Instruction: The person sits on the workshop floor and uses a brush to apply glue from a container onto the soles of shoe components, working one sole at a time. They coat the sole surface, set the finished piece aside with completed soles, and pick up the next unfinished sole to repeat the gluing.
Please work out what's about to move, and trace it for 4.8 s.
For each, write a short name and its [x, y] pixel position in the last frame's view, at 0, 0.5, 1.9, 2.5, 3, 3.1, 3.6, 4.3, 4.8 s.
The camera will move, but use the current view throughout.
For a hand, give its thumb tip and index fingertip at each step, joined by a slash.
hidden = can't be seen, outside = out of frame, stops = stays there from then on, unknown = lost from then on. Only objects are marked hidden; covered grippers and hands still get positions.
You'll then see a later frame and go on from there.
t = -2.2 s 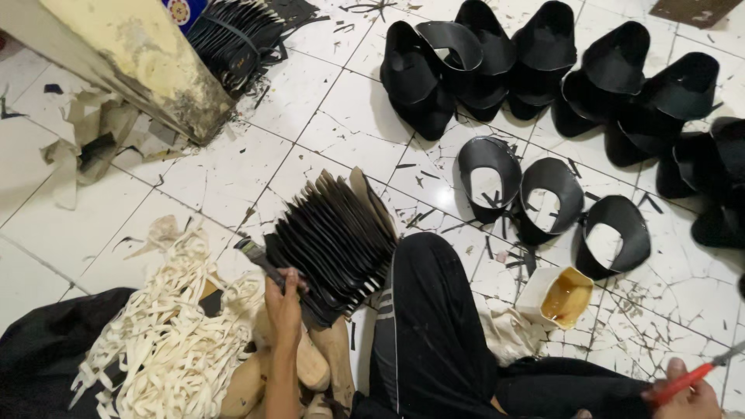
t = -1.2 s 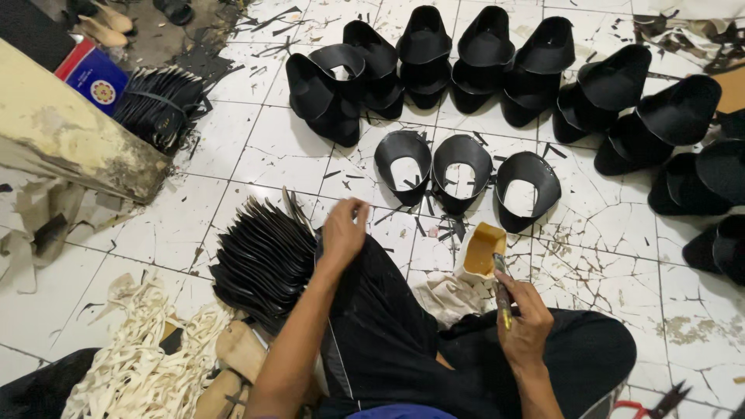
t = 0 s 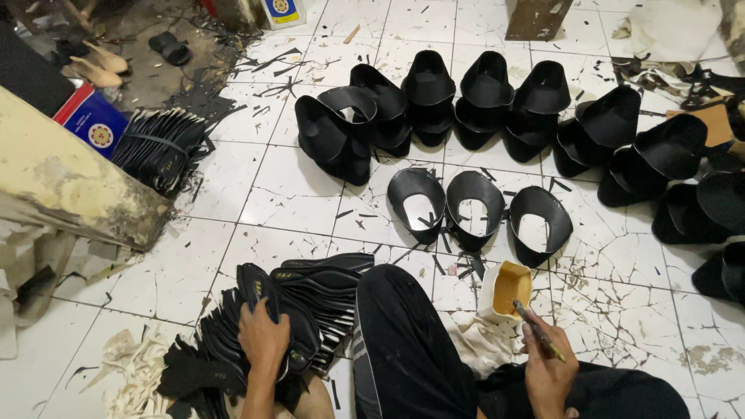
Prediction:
glue brush with yellow-tipped handle: [538, 329] [515, 324] [533, 296] [625, 291] [588, 289] [577, 303] [543, 356] outside [569, 321]
black sole with tan underside: [261, 296] [444, 300] [447, 341] [498, 345] [510, 349] [507, 346] [502, 324] [477, 315] [516, 339]
left hand: [285, 312]/[264, 294] [421, 288]/[414, 259] [420, 311]/[450, 293] [477, 309]/[495, 283] [493, 313]/[512, 285] [485, 307]/[510, 283] [468, 291]/[500, 271] [462, 285]/[465, 260] [490, 302]/[515, 277]
right hand: [526, 330]/[532, 313] [496, 345]/[517, 300] [523, 304]/[531, 299] [593, 291]/[590, 283] [560, 292]/[555, 284] [551, 305]/[549, 294] [519, 357]/[520, 346] [517, 414]/[517, 395] [541, 317]/[546, 309]

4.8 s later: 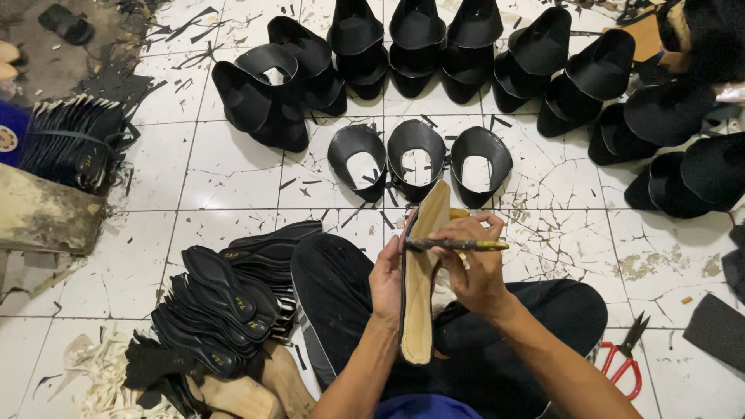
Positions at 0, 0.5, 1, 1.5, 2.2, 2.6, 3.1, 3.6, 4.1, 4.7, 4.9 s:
glue brush with yellow-tipped handle: [456, 244] [502, 180] [433, 282] [437, 308] [453, 234] [527, 207] [482, 226] [449, 281] [446, 283] [433, 313] [472, 224]
black sole with tan underside: [421, 270] [424, 273] [397, 226] [377, 223] [346, 282] [387, 294] [409, 292] [413, 265] [410, 265] [398, 251] [413, 264]
left hand: [394, 239]/[418, 212] [404, 265]/[425, 218] [373, 215]/[375, 180] [354, 206]/[373, 190] [313, 256]/[341, 229] [368, 280]/[393, 232] [394, 271]/[425, 231] [398, 244]/[409, 209] [400, 242]/[405, 211] [383, 236]/[400, 197] [395, 249]/[417, 206]
right hand: [433, 245]/[435, 237] [474, 186]/[476, 182] [413, 281]/[409, 273] [423, 311]/[416, 299] [448, 242]/[448, 235] [491, 218]/[489, 212] [459, 233]/[456, 225] [429, 293]/[423, 283] [428, 295]/[423, 288] [423, 304]/[418, 296] [450, 233]/[448, 226]

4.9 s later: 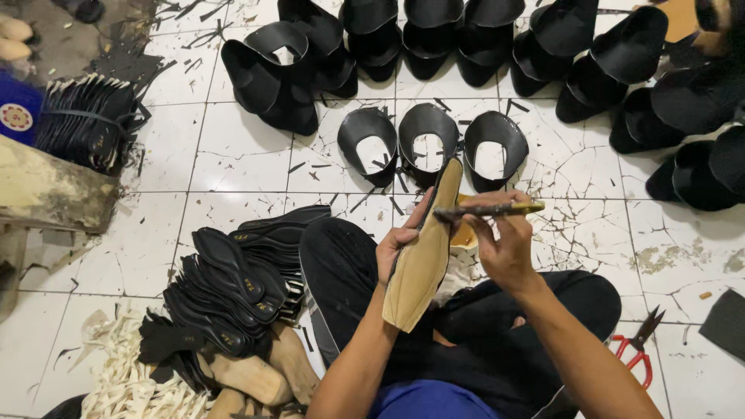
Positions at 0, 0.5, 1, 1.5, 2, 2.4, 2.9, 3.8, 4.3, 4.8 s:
glue brush with yellow-tipped handle: [489, 211] [463, 279] [496, 238] [586, 234] [549, 242] [567, 241] [548, 248] [541, 253] [528, 253] [549, 254]
black sole with tan underside: [424, 250] [407, 232] [442, 248] [516, 227] [680, 257] [716, 258] [689, 253] stops
small bunch of black soles: hidden hidden hidden hidden hidden hidden hidden [241, 271] [250, 276] [305, 240]
left hand: [407, 234]/[431, 191] [387, 222]/[407, 177] [429, 223]/[455, 197] [479, 270]/[481, 246] [629, 267]/[632, 255] [690, 265]/[685, 252] [666, 275]/[678, 251] [256, 257]/[208, 257] [275, 276]/[208, 275] [342, 253]/[270, 233]
right hand: [465, 219]/[463, 212] [440, 288]/[439, 281] [500, 236]/[482, 233] [591, 239]/[576, 229] [552, 232]/[541, 233] [558, 225]/[547, 226] [537, 237]/[530, 240] [524, 251]/[524, 246] [511, 254]/[511, 249] [532, 251]/[531, 245]

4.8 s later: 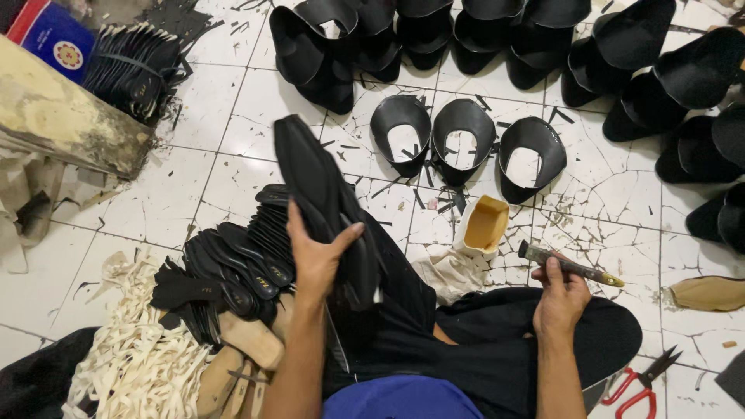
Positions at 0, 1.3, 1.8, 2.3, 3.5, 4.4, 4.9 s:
glue brush with yellow-tipped handle: [570, 267] [493, 226] [521, 241] [597, 204] [463, 332] [499, 226] [507, 233]
black sole with tan underside: hidden [396, 227] [382, 221] [465, 263] [438, 228] [388, 183] [345, 252]
small bunch of black soles: [326, 209] [425, 221] stops
left hand: [359, 229]/[293, 199] [362, 252]/[405, 199] [355, 223]/[378, 198] [444, 252]/[468, 221] [426, 222]/[437, 189] [363, 213]/[393, 180] [316, 226]/[345, 218]
right hand: [552, 261]/[552, 254] [482, 236]/[481, 228] [515, 243]/[520, 236] [559, 199]/[561, 188] [448, 318]/[443, 302] [493, 230]/[496, 223] [501, 240]/[508, 238]

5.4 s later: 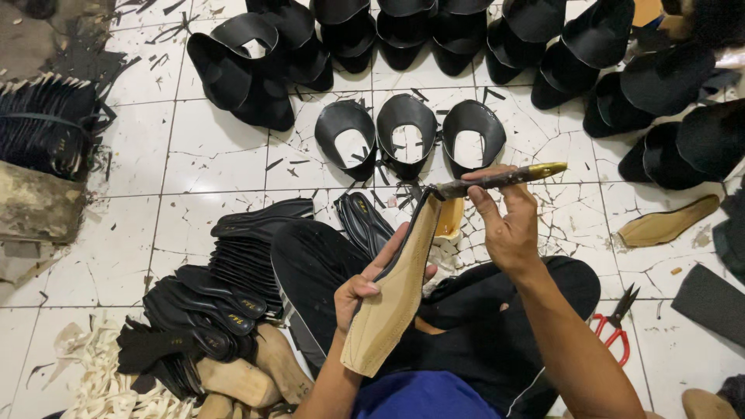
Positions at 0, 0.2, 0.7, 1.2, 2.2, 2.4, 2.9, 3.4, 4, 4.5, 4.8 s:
glue brush with yellow-tipped handle: [498, 179] [478, 195] [433, 279] [449, 255] [467, 223] [427, 314] [484, 262] [537, 247] [456, 335] [476, 347] [499, 256]
black sole with tan underside: [393, 289] [397, 283] [405, 259] [400, 255] [405, 251] [396, 242] [433, 257] [449, 271] [418, 238] [411, 226] [433, 250]
left hand: [366, 292]/[407, 226] [373, 287]/[412, 225] [371, 233]/[407, 202] [380, 245]/[404, 199] [382, 242]/[412, 197] [373, 237]/[401, 189] [417, 247]/[436, 205] [421, 265]/[461, 214] [399, 238]/[408, 190] [390, 232]/[387, 177] [411, 261]/[423, 193]
right hand: [471, 189]/[467, 182] [453, 206]/[448, 197] [412, 290]/[408, 281] [426, 264]/[419, 255] [439, 230]/[432, 221] [426, 295]/[415, 280] [482, 266]/[465, 259] [516, 243]/[523, 229] [449, 324]/[446, 309] [448, 332]/[446, 322] [479, 255]/[479, 248]

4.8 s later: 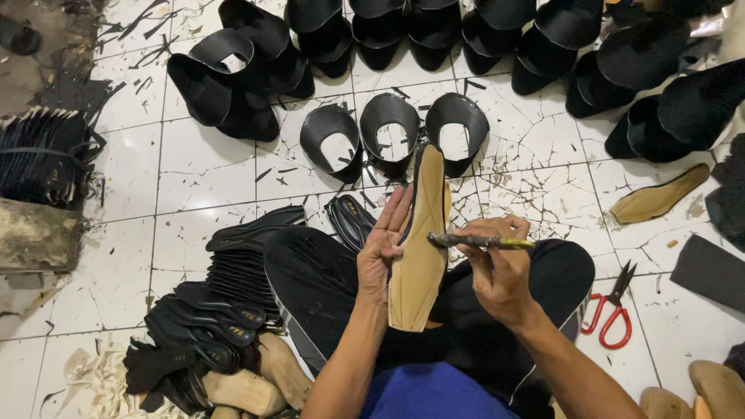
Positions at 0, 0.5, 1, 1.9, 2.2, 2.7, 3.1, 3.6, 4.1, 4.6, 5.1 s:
glue brush with yellow-tipped handle: [480, 241] [472, 211] [504, 243] outside outside [555, 203] [443, 207] [459, 202] [451, 205] [448, 208] [444, 211]
black sole with tan underside: [419, 242] [421, 255] [468, 252] [703, 224] [703, 228] [681, 236] stops
black sole with gold logo: hidden hidden hidden [373, 223] [378, 231] [369, 216] [391, 219] [399, 220] stops
left hand: [395, 255]/[403, 187] [402, 264]/[412, 195] [455, 231]/[455, 191] [392, 243]/[366, 208] [388, 243]/[370, 217] [368, 224]/[370, 218] [363, 221]/[387, 218] [395, 229]/[371, 195] [405, 236]/[371, 200] [397, 230]/[377, 197] [398, 231]/[376, 199]
right hand: [461, 242]/[459, 235] [466, 210]/[460, 198] [508, 247]/[491, 239] outside/[742, 197] outside/[744, 222] [546, 203]/[539, 198] [437, 226]/[443, 191] [428, 234]/[458, 179] [425, 238]/[455, 180] [422, 241]/[450, 181] [420, 243]/[450, 183]

